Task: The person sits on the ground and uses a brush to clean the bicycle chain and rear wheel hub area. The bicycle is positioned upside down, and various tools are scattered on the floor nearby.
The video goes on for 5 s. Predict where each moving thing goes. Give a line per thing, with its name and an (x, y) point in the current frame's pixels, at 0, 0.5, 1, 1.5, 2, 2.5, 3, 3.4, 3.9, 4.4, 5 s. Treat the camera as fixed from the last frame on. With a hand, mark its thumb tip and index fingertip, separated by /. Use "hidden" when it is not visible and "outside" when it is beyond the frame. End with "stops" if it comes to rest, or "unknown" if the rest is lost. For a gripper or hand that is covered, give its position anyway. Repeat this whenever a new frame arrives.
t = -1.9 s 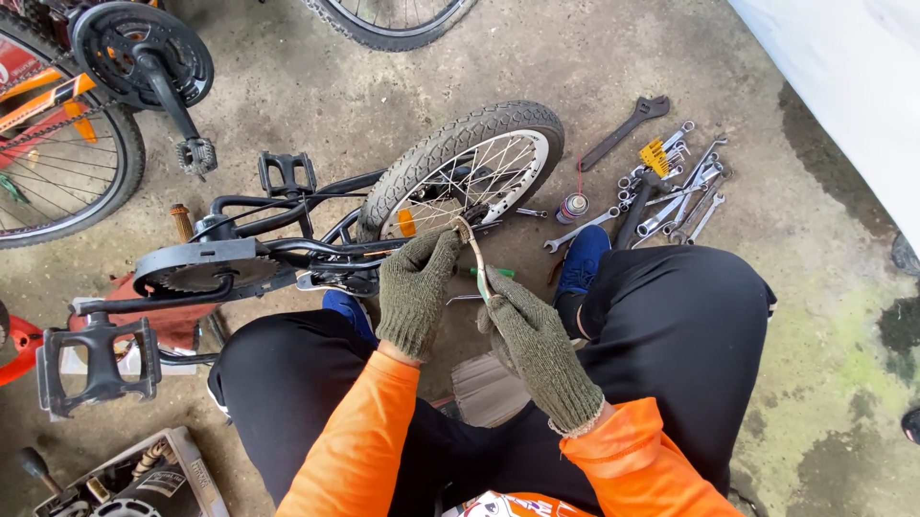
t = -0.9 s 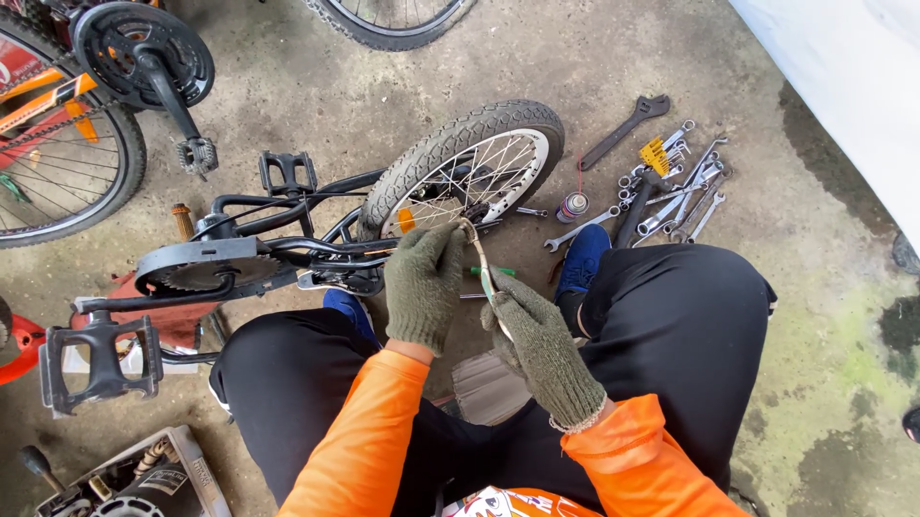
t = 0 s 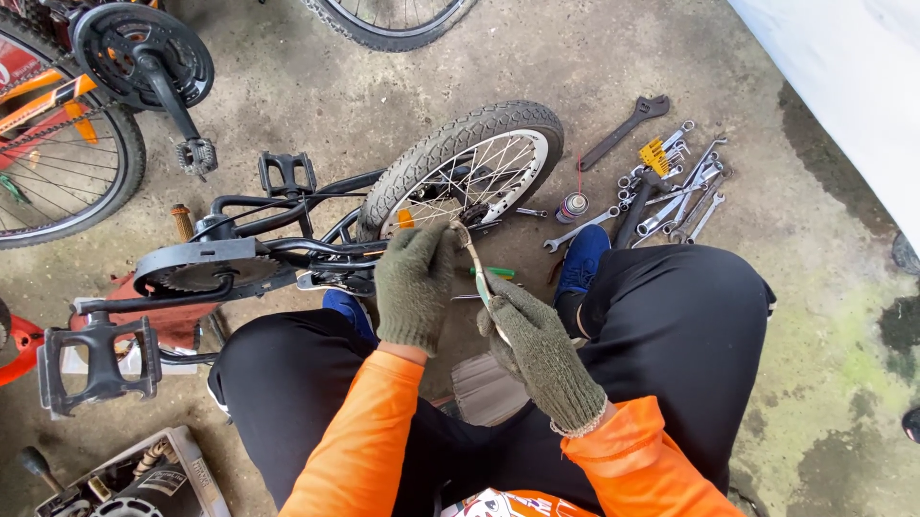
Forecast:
left hand: (450, 236)/(450, 231) (464, 244)/(464, 234) (461, 240)/(458, 235) (463, 243)/(460, 235) (460, 238)/(457, 235) (463, 241)/(466, 229) (453, 234)/(453, 227) (452, 233)/(452, 225) (469, 246)/(467, 241) (457, 240)/(454, 238) (462, 241)/(461, 233)
right hand: (497, 306)/(478, 278) (502, 303)/(485, 274) (499, 294)/(481, 313) (499, 302)/(481, 274) (498, 294)/(482, 315) (500, 301)/(485, 272) stops

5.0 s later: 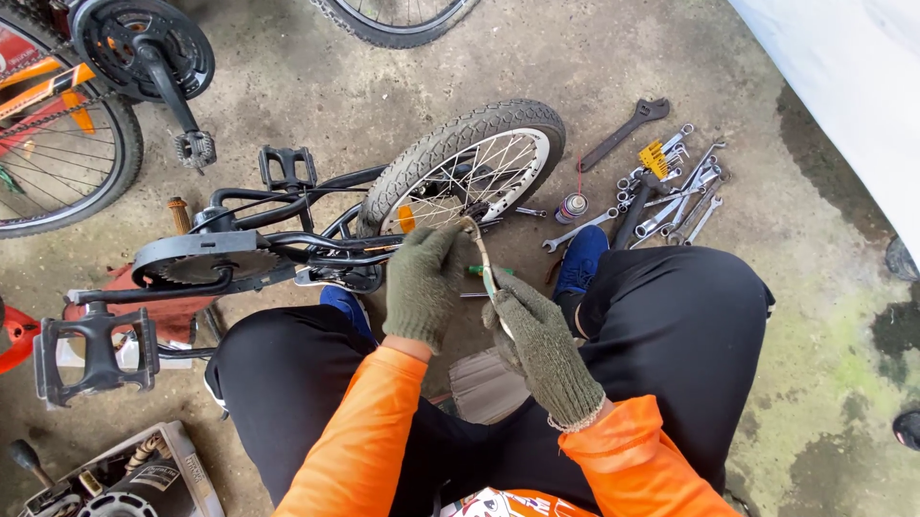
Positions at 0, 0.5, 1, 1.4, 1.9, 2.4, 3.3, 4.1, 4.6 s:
left hand: (467, 239)/(466, 231) (470, 241)/(469, 235) (453, 230)/(452, 222) (465, 235)/(462, 233) (470, 243)/(466, 234) (458, 236)/(463, 236) (449, 234)/(463, 241) (439, 236)/(454, 233) (455, 234)/(456, 236)
right hand: (503, 300)/(488, 271) (504, 300)/(489, 270) (498, 302)/(481, 270) (501, 300)/(484, 273) (505, 296)/(488, 266) (489, 292)/(502, 256) (494, 294)/(494, 282) (504, 307)/(494, 261) (498, 297)/(495, 269)

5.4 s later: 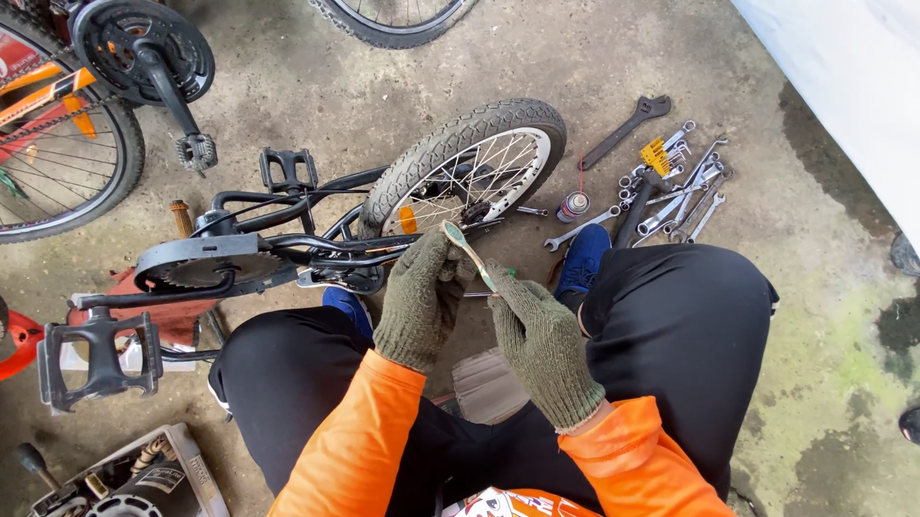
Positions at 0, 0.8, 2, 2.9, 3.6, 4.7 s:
left hand: (451, 244)/(451, 239) (464, 238)/(467, 240) (456, 235)/(459, 233) (435, 229)/(438, 234) stops
right hand: (495, 307)/(488, 268) (499, 304)/(496, 266) (494, 308)/(488, 270) (493, 313)/(482, 290) (495, 308)/(488, 273) (491, 309)/(483, 277)

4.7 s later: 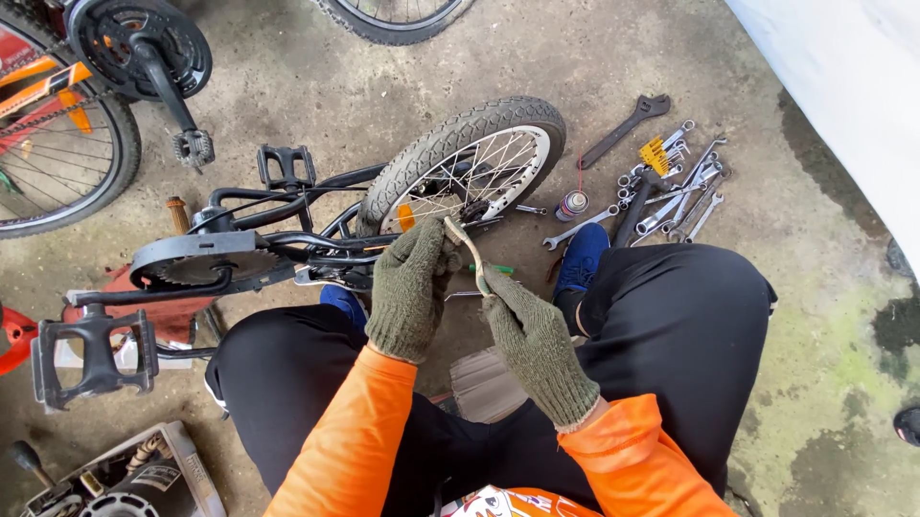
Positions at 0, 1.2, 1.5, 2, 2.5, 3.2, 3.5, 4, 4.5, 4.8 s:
left hand: (440, 226)/(444, 229) (432, 235)/(438, 232) (428, 223)/(435, 225) (448, 232)/(450, 233) (444, 236)/(446, 239) (448, 224)/(456, 237) (454, 229)/(461, 252) (441, 233)/(450, 240) (438, 230)/(440, 236) (450, 237)/(454, 241)
right hand: (491, 307)/(484, 275) (491, 302)/(486, 282) (485, 313)/(476, 288) (480, 302)/(478, 302) (483, 312)/(475, 302) (489, 302)/(484, 275) (482, 298)/(475, 303) (479, 323)/(487, 293) (492, 307)/(477, 303) (484, 322)/(481, 293)

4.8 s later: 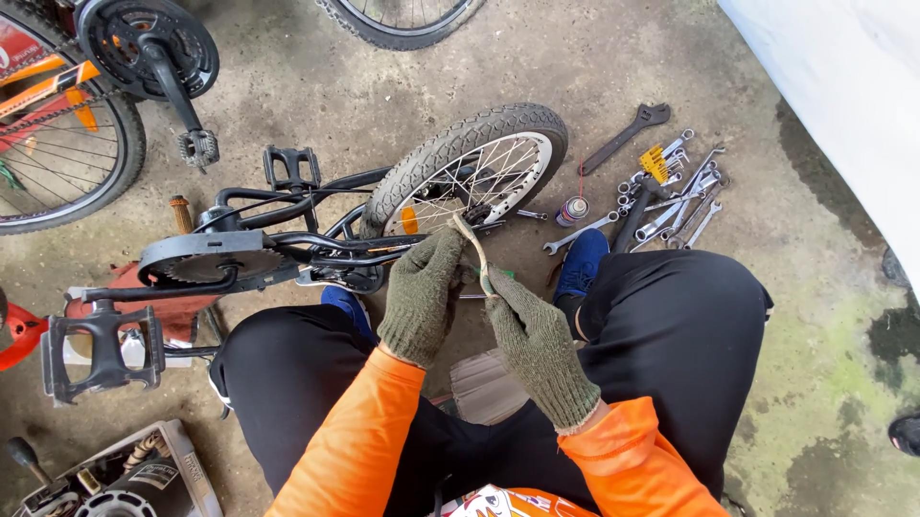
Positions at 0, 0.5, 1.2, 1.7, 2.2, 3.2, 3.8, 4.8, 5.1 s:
old green and white toothbrush: (483, 263) (482, 265) (495, 251) (513, 234) (496, 261) stops
small round metal part: (454, 231) (448, 233) (492, 287) (495, 279) (453, 232) (456, 235) (460, 235) (467, 236) (457, 234)
left hand: (451, 238)/(455, 242) (447, 235)/(452, 241) (484, 280)/(506, 288) (489, 271)/(495, 268) (445, 237)/(448, 239) (456, 238)/(463, 241) (459, 240)/(465, 239) (463, 242)/(470, 242) (456, 238)/(461, 238)
right hand: (485, 322)/(482, 293) (471, 305)/(477, 284) (484, 296)/(497, 258) (489, 280)/(500, 257) (506, 294)/(497, 278) (501, 298)/(498, 288) (501, 298)/(499, 283) (500, 294)/(497, 284) (500, 299)/(498, 291)

